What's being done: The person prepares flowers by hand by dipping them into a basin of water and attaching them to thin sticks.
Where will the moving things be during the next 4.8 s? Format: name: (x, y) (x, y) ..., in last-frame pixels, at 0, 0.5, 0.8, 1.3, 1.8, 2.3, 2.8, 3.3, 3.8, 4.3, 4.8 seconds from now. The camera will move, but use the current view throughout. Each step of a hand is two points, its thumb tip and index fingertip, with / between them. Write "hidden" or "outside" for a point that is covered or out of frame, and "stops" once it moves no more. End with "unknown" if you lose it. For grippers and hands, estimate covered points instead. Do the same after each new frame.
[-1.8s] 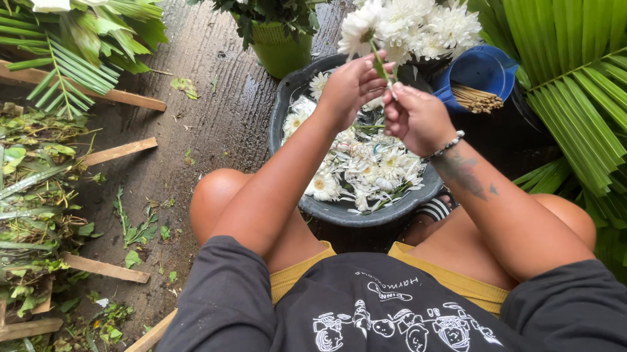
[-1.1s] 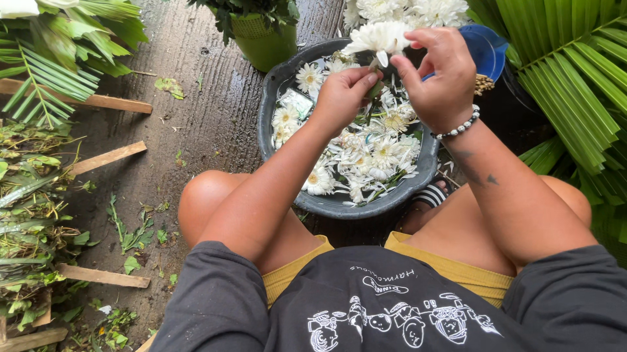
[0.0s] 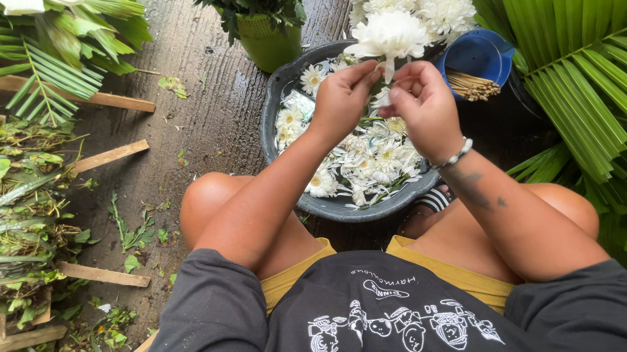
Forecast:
white chrysanthemum with short stem: (388, 41) (399, 52) (389, 38) (388, 44) (388, 49) (383, 48) (374, 47) (341, 22) (378, 48) (390, 93) (412, 69)
left hand: (376, 75)/(378, 67) (381, 81)/(384, 72) (377, 74)/(381, 72) (374, 72)/(371, 75) (370, 73)/(368, 68) (371, 78)/(372, 67) (362, 67)/(361, 71) (351, 53)/(352, 52) (379, 77)/(385, 70) (332, 138)/(344, 128) (383, 184)/(392, 154)
right hand: (393, 88)/(395, 83) (400, 75)/(397, 77) (383, 90)/(386, 90) (406, 80)/(412, 73) (420, 69)/(426, 71) (417, 58)/(425, 56) (443, 44)/(442, 56) (365, 188)/(356, 178) (374, 122)/(374, 108) (413, 112)/(415, 115) (436, 91)/(443, 89)

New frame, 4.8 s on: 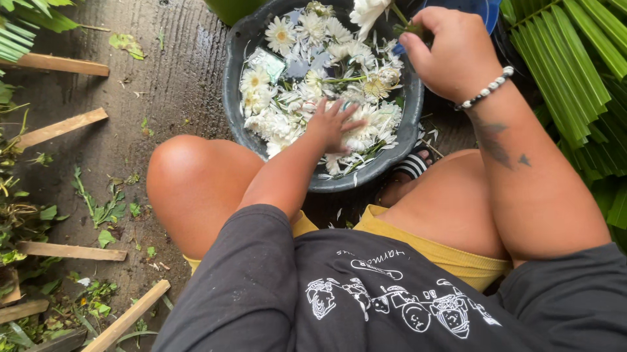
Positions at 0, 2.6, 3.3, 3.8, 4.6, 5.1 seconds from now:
white chrysanthemum with short stem: (377, 12) hidden outside outside outside outside
left hand: (355, 149)/(366, 116) (335, 106)/(332, 115) (265, 13)/outside (262, 8)/(265, 9) (336, 23)/(328, 56) (342, 22)/(341, 48)

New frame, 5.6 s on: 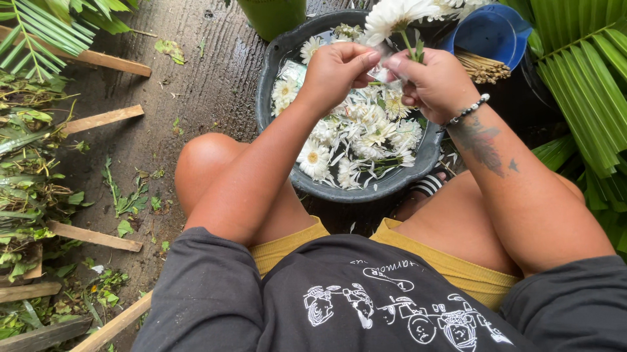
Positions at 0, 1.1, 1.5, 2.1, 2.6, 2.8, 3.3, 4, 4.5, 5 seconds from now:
white chrysanthemum with short stem: (400, 18) (368, 34) (409, 10) (412, 13) (408, 20) (413, 17) (416, 20) (425, 16) outside outside
small clear plastic bag: (385, 63) (385, 66) (384, 67) (393, 67) (391, 72) (402, 52) (407, 53) hidden hidden hidden
left hand: (379, 60)/(379, 63) (374, 53)/(382, 67) (377, 42)/(371, 76) (378, 52)/(388, 47) (387, 55)/(385, 57) (384, 51)/(385, 54) (387, 54)/(393, 51) (359, 122)/(361, 129) (341, 152)/(340, 151) (358, 151)/(357, 144)
right hand: (391, 59)/(392, 65) (376, 60)/(386, 78) (402, 35)/(395, 45) (395, 49)/(402, 52) (387, 55)/(397, 48) (398, 50)/(403, 49) (401, 46)/(409, 44) (429, 28)/(432, 35) (437, 29)/(435, 36) (459, 8)/(434, 20)

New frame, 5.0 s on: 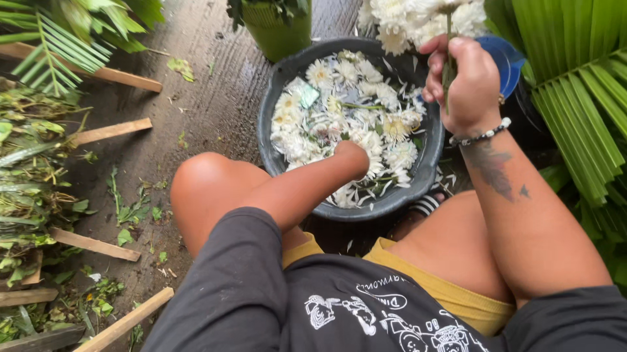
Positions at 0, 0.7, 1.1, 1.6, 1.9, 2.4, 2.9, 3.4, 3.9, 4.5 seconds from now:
white chrysanthemum with short stem: (446, 14) (458, 32) (448, 46) (421, 53) (413, 49) (419, 57) (413, 54) (393, 52) (357, 44) (384, 30)
left hand: (356, 172)/(355, 165) (363, 133)/(370, 143) (382, 107)/(382, 112) (386, 99)/(379, 94) (380, 96)/(380, 89) (382, 102)/(381, 89) (384, 97)/(384, 94) (384, 104)/(385, 100) (368, 71)/(366, 69) (377, 76)/(374, 73)
right hand: (444, 47)/(422, 57) (436, 50)/(432, 37) (403, 70)/(412, 62) (393, 79)/(395, 78) (387, 86)/(392, 73) (396, 107)/(398, 96) (383, 93)/(386, 89) (380, 94)/(381, 89) (458, 86)/(454, 82) (481, 56)/(480, 58)

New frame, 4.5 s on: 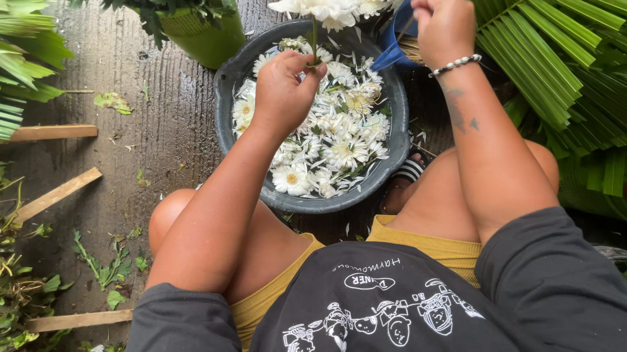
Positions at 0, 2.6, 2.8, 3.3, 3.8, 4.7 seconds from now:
white chrysanthemum with short stem: (318, 14) hidden hidden (279, 50) (281, 49) (276, 42)
thin wooden stick: hidden hidden hidden (345, 120) (351, 124) (353, 103)
yellow rubber band: hidden (317, 79) (317, 56) (315, 67) (313, 77) (300, 74)
right hand: (417, 14)/(417, 16) (322, 64)/(314, 75) (310, 79)/(305, 95) (319, 66)/(319, 79) (316, 82)/(318, 97) (297, 102)/(294, 109)

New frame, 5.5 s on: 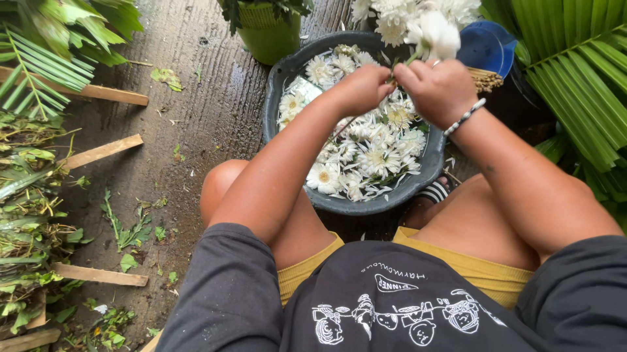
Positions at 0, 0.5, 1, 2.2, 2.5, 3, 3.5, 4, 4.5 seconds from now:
white chrysanthemum with short stem: (431, 39) (442, 152) (427, 62) (428, 58) (430, 67) (424, 47) (417, 25) (431, 28) hidden
thin wooden stick: (355, 115) (342, 94) (314, 89) (314, 110) (315, 114) (321, 125) (379, 105) (381, 108) hidden
left hand: (396, 90)/(391, 97) (396, 112)/(406, 119) (373, 68)/(377, 59) (374, 81)/(373, 86) (377, 91)/(373, 96) (386, 104)/(385, 104) (395, 83)/(391, 74) (402, 87)/(401, 73) (374, 51)/(372, 31)
right hand: (403, 74)/(399, 76) (420, 97)/(429, 76) (375, 121)/(391, 107) (400, 74)/(399, 81) (396, 76)/(402, 80) (403, 87)/(404, 92) (389, 77)/(398, 69) (399, 70)/(403, 69) unknown

